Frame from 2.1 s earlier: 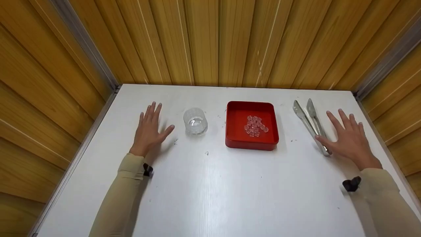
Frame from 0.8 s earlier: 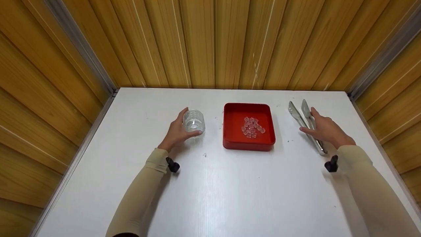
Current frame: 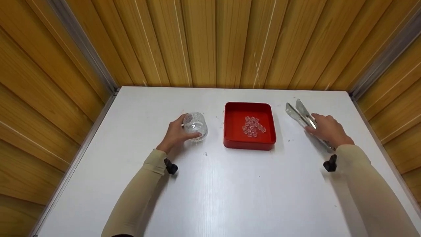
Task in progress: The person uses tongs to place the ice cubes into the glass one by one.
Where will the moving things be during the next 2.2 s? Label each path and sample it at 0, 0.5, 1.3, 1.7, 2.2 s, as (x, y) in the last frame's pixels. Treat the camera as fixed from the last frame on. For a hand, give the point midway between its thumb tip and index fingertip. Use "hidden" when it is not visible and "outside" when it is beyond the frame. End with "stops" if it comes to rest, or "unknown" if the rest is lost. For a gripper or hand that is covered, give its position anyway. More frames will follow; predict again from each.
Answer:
clear textured glass: (195, 126) (199, 136) (215, 152) (221, 155) (228, 158)
metal tongs: (308, 122) (312, 116) (315, 109) (311, 105) (304, 102)
left hand: (200, 127) (204, 137) (219, 154) (225, 158) (233, 161)
right hand: (312, 124) (317, 121) (320, 114) (316, 110) (311, 108)

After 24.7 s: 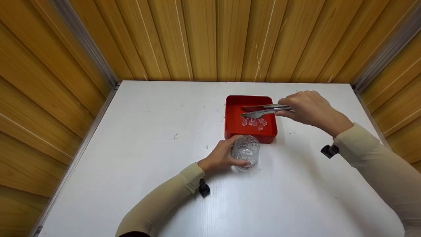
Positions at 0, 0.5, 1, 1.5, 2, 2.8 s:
metal tongs: (273, 109) (270, 103) (267, 101) (266, 105) (263, 106) (259, 106)
right hand: (283, 117) (278, 110) (275, 108) (275, 111) (270, 109) (265, 109)

